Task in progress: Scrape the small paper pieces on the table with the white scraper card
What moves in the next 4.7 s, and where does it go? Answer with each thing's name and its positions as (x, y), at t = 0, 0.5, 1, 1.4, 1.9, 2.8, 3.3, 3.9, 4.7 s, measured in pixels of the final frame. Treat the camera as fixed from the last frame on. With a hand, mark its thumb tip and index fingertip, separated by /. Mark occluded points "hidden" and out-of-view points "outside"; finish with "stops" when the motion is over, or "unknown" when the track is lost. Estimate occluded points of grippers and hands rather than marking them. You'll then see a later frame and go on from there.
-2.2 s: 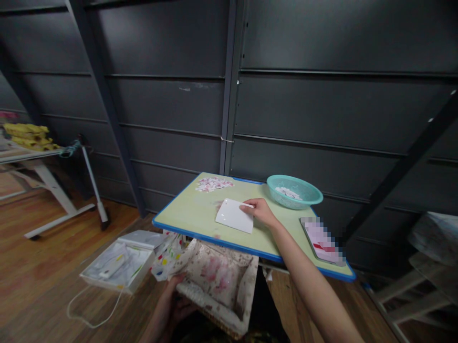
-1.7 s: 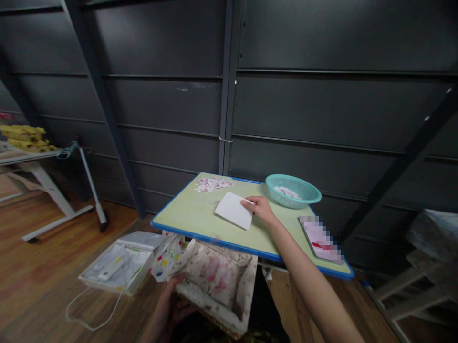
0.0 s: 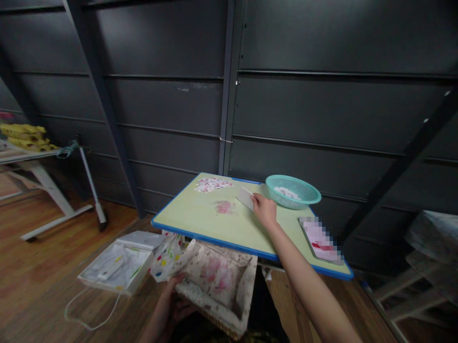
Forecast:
white scraper card: (245, 198) (243, 203) (246, 210) (246, 214) (253, 218) (245, 219) (237, 224) (230, 237) (224, 238)
right hand: (253, 197)/(252, 196) (250, 204)/(247, 204) (256, 212)/(252, 210) (257, 215)/(253, 213) (264, 220)/(260, 218) (255, 221)/(253, 221) (249, 226)/(245, 223) (246, 240)/(240, 236) (237, 240)/(230, 238)

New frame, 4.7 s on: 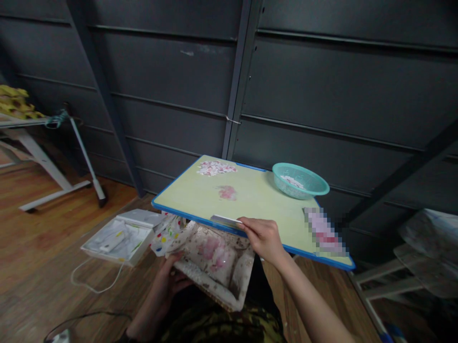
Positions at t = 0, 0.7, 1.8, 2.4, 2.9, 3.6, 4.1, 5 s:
white scraper card: (228, 224) (248, 204) (241, 205) (237, 207) (234, 210) (230, 217) (244, 200) (242, 201)
right hand: (242, 227)/(234, 224) (259, 205)/(255, 203) (253, 208)/(247, 206) (250, 210)/(245, 208) (247, 213)/(241, 212) (243, 222)/(236, 219) (257, 206)/(252, 203) (253, 203)/(249, 202)

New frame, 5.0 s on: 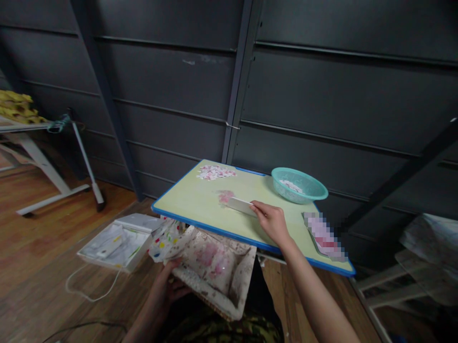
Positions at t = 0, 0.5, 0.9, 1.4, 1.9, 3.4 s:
white scraper card: (242, 206) (239, 209) (233, 207) (234, 208) (246, 196) (238, 214)
right hand: (253, 208)/(249, 206) (253, 209)/(247, 208) (244, 209)/(238, 207) (246, 209)/(240, 208) (260, 190)/(254, 191) (253, 212)/(248, 214)

